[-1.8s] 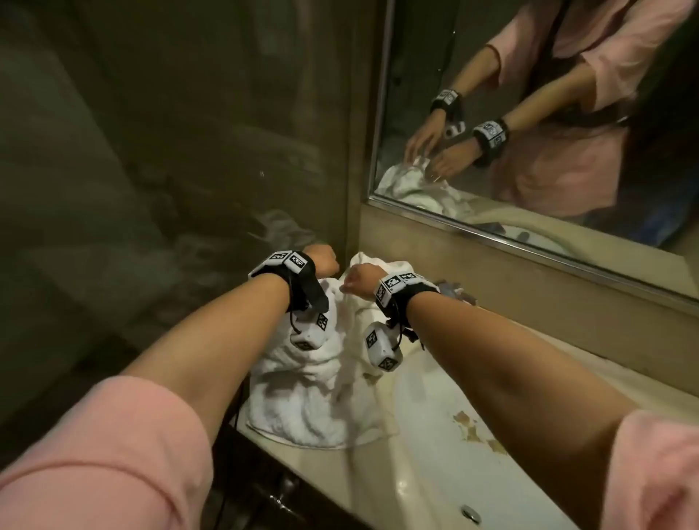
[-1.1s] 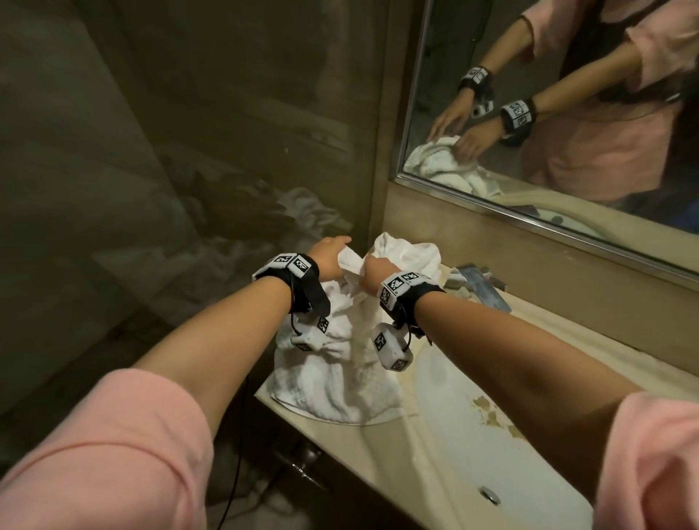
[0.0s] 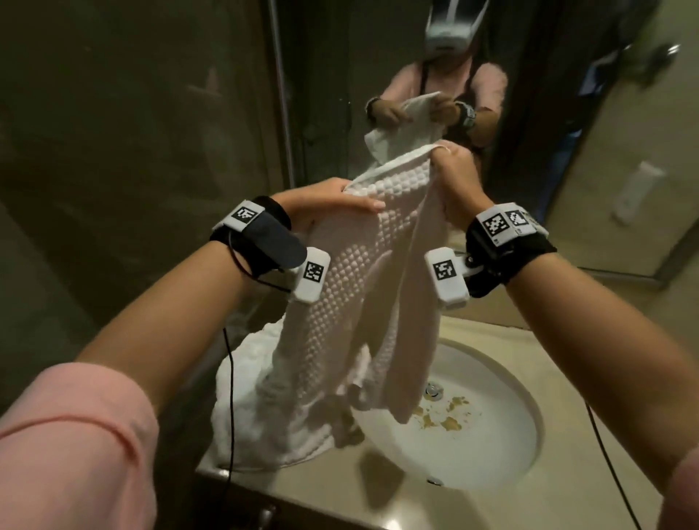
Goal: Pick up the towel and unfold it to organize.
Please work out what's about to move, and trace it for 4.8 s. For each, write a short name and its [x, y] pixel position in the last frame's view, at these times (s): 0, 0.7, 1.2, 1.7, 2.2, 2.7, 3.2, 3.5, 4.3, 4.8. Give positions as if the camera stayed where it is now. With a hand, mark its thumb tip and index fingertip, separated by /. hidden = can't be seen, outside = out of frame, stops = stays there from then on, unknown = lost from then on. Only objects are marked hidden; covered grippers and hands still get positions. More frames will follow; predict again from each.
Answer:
white waffle-textured hand towel: [366, 290] outside outside outside outside outside outside outside outside outside
left hand: [382, 209]/[382, 214] outside outside outside [630, 438]/[616, 427] [624, 437]/[619, 442] [662, 290]/[670, 299] outside [668, 310]/[671, 327] [660, 313]/[660, 309]
right hand: [432, 157]/[421, 160] outside outside outside outside outside outside outside outside outside

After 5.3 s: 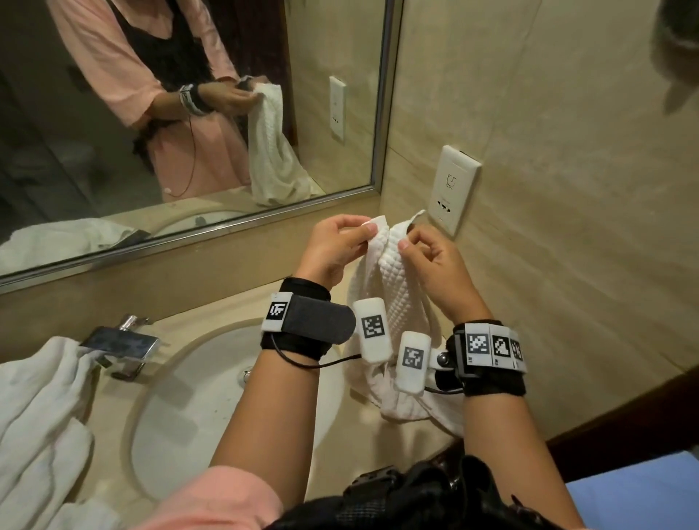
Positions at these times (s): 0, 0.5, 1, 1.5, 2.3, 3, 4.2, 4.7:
white waffle-textured hand towel: [395, 319] [393, 313] [391, 313] [395, 320] [392, 319] [389, 321] [373, 330] [371, 333]
left hand: [375, 229]/[374, 225] [371, 225]/[361, 221] [367, 225]/[361, 223] [368, 231]/[371, 225] [360, 241]/[371, 231] [360, 228]/[366, 231] [353, 228]/[347, 220] [352, 234]/[349, 226]
right hand: [401, 240]/[402, 255] [392, 254]/[398, 264] [381, 255]/[392, 264] [379, 254]/[366, 242] [377, 251]/[378, 265] [375, 248]/[362, 251] [371, 264]/[350, 263] [370, 301]/[373, 319]

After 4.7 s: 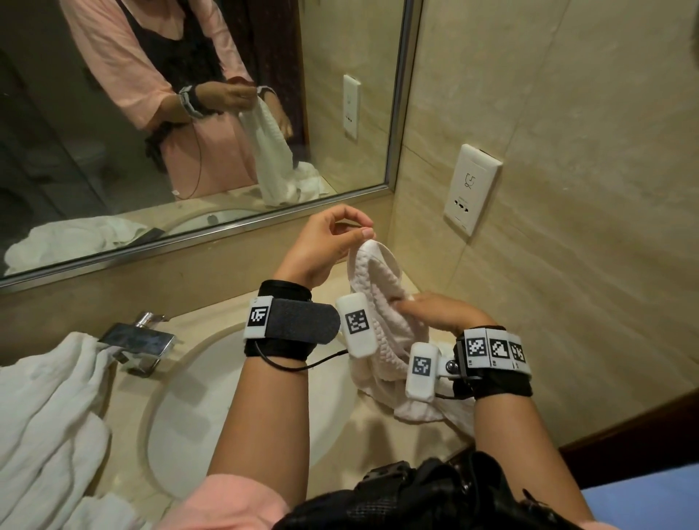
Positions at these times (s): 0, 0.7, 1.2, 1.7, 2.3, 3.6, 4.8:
white waffle-textured hand towel: [390, 333] [397, 342] [408, 311] [409, 316] [398, 312] [407, 298] [418, 221]
left hand: [372, 233]/[370, 225] [317, 206]/[339, 195] [327, 187]/[344, 185] [339, 235]/[339, 212] [318, 203]/[303, 187] [328, 176]/[325, 170] outside
right hand: [388, 300]/[390, 319] [402, 334]/[402, 323] [484, 242]/[488, 242] [470, 240]/[491, 255] [428, 279]/[428, 257] [456, 245]/[450, 248] outside/[577, 5]

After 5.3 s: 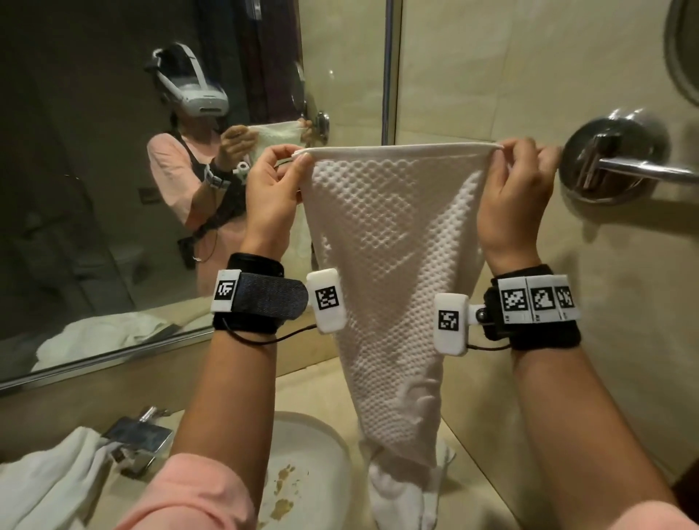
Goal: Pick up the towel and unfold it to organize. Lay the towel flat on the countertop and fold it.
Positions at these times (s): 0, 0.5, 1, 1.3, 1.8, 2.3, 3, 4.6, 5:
white waffle-textured hand towel: [393, 311] [392, 280] [397, 306] [383, 319] [360, 366] [360, 392] [369, 419] [364, 408] [372, 408]
left hand: [308, 156]/[305, 153] [285, 100]/[286, 98] [304, 143]/[302, 143] [283, 190]/[308, 185] [284, 269]/[297, 272] [299, 328]/[311, 328] [318, 363]/[317, 357] [370, 477]/[371, 483] [383, 437]/[406, 471]
right hand: [503, 153]/[496, 152] [515, 75]/[520, 87] [505, 111]/[520, 111] [470, 148]/[473, 148] [399, 238]/[400, 241] [376, 299]/[374, 303] [383, 332]/[379, 332] [407, 455]/[413, 461] [441, 477]/[428, 463]

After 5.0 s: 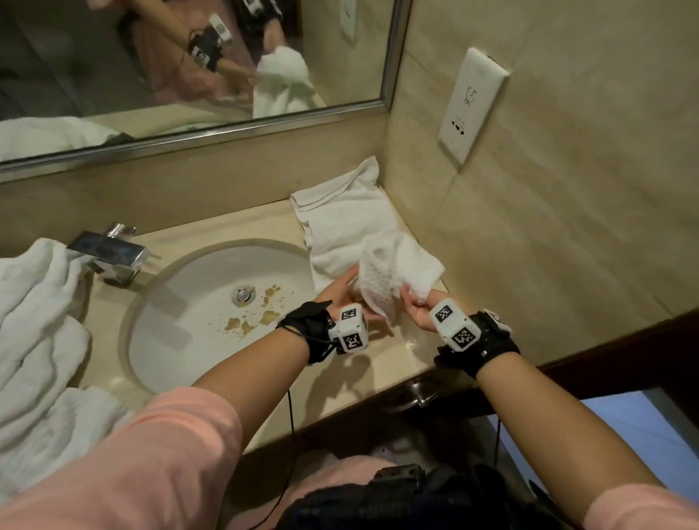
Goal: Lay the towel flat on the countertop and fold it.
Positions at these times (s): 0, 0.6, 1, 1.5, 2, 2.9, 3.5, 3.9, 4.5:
white waffle-textured hand towel: [360, 240] [358, 257] [359, 262] [377, 267] [367, 299] [370, 316] [384, 330] [387, 316] [391, 327]
left hand: [370, 266]/[387, 296] [373, 314]/[366, 315] [363, 310]/[358, 305] [292, 284]/[278, 284] [277, 337]/[288, 331] [354, 356]/[337, 343] [348, 356]/[346, 356] [350, 364]/[351, 359] [361, 355]/[368, 363]
right hand: [419, 302]/[409, 291] [403, 279]/[414, 298] [405, 328]/[410, 328] [449, 261]/[447, 262] [479, 307]/[461, 294] [360, 348]/[365, 343] [396, 303]/[400, 297] [373, 353]/[358, 338] [372, 374]/[347, 357]

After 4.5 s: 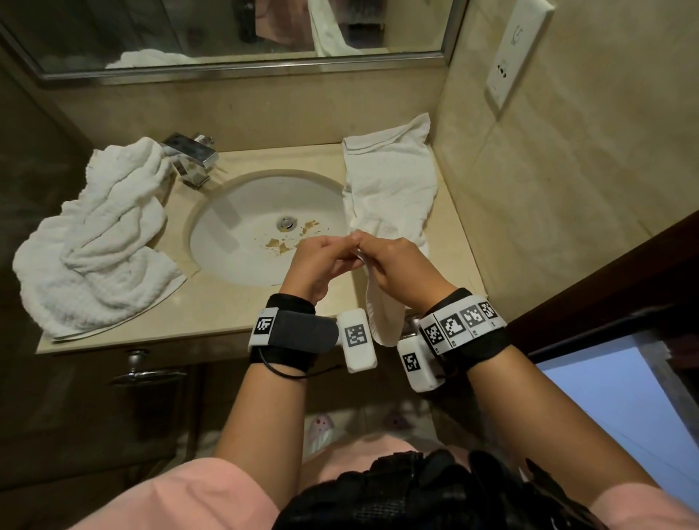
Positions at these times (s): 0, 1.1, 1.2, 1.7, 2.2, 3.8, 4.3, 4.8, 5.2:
white waffle-textured hand towel: [388, 219] [392, 245] [393, 247] [396, 236] [390, 229] stops
left hand: [357, 235]/[363, 245] [332, 348]/[335, 350] [335, 357]/[334, 360] [358, 235]/[360, 241] [371, 226]/[353, 238] [358, 214]/[355, 225] [352, 214]/[357, 217] [358, 211]/[356, 210] [358, 216]/[351, 215]
right hand: [364, 255]/[347, 239] [454, 343]/[454, 342] [450, 354]/[450, 355] [446, 253]/[454, 257] [434, 233]/[437, 252] [440, 236]/[444, 242] [449, 223]/[448, 236] [443, 213]/[448, 221] [442, 223]/[454, 227]

